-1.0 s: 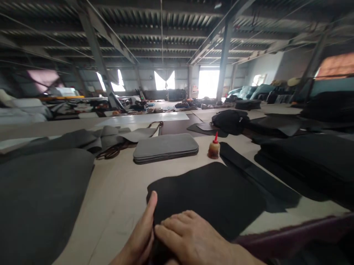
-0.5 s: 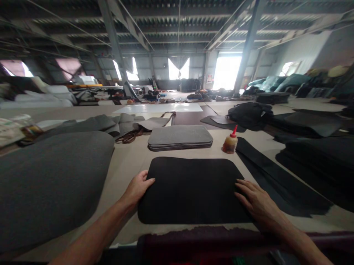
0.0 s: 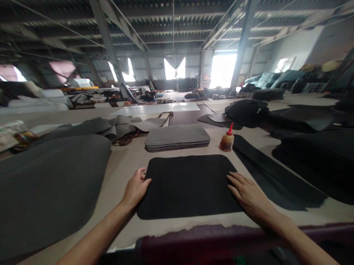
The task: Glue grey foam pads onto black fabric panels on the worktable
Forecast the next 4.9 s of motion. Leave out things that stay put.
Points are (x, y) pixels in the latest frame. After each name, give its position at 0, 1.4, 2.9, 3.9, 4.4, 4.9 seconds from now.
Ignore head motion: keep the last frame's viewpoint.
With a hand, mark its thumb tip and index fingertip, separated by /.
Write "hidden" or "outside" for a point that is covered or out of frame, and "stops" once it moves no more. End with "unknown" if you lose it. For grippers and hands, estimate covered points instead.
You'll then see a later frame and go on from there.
glue bottle with red nozzle: (227, 141) (227, 139) (172, 181) (162, 187) (162, 188) (164, 164)
left hand: (150, 178)/(146, 169) (194, 208)/(194, 191) (201, 216)/(195, 190) (200, 213)/(195, 185) (201, 214)/(195, 187) (202, 216)/(194, 193)
right hand: (230, 187)/(225, 178) (222, 145)/(227, 143) (173, 187)/(175, 169) (163, 192)/(165, 180) (161, 192)/(163, 182) (164, 166)/(165, 159)

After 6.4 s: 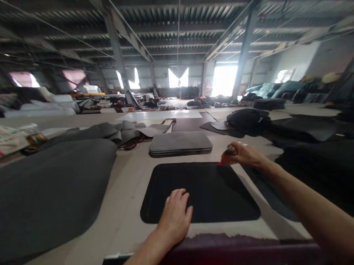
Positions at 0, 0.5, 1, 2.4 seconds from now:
glue bottle with red nozzle: (228, 155) (240, 157) (274, 186) (170, 200)
left hand: (190, 208)/(190, 195) (185, 197)/(177, 179) (185, 198)/(177, 178) (175, 180)/(175, 177)
right hand: (229, 156)/(232, 151) (242, 158)/(243, 153) (273, 191)/(276, 181) (174, 205)/(173, 190)

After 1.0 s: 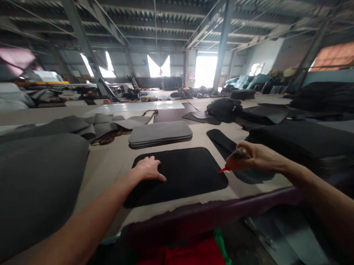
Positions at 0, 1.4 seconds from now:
glue bottle with red nozzle: (237, 160) (149, 184)
left hand: (167, 181)/(159, 166) (156, 167)/(157, 165)
right hand: (236, 163)/(238, 155) (153, 188)/(153, 175)

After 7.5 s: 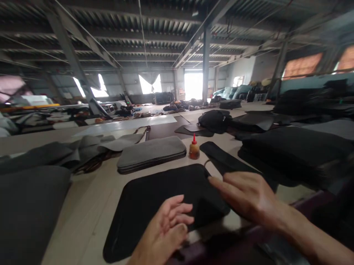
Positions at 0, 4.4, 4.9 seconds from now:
left hand: (180, 221)/(180, 201) (109, 240)/(107, 248) (108, 242)/(107, 248)

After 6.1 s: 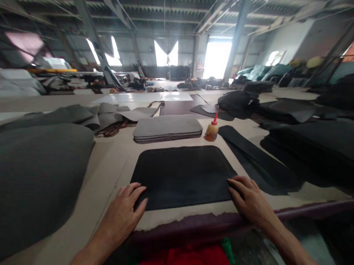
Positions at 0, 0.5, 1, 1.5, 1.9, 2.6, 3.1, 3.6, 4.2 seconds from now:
glue bottle with red nozzle: (212, 130) (212, 130) (201, 142) (184, 160) (160, 185) (142, 194) (139, 194) (141, 194) (137, 194)
left hand: (145, 198)/(146, 189) (135, 204)/(138, 193) unknown
right hand: (230, 187)/(227, 181) (225, 146)/(227, 140) unknown

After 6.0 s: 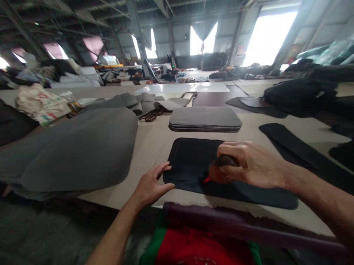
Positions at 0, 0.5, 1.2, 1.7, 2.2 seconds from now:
glue bottle with red nozzle: (221, 169) (284, 177) (314, 184) (240, 170) (218, 170)
right hand: (225, 166)/(228, 164) (285, 174)/(286, 174) (317, 179)/(320, 183) (245, 169)/(247, 168) (224, 169)/(224, 165)

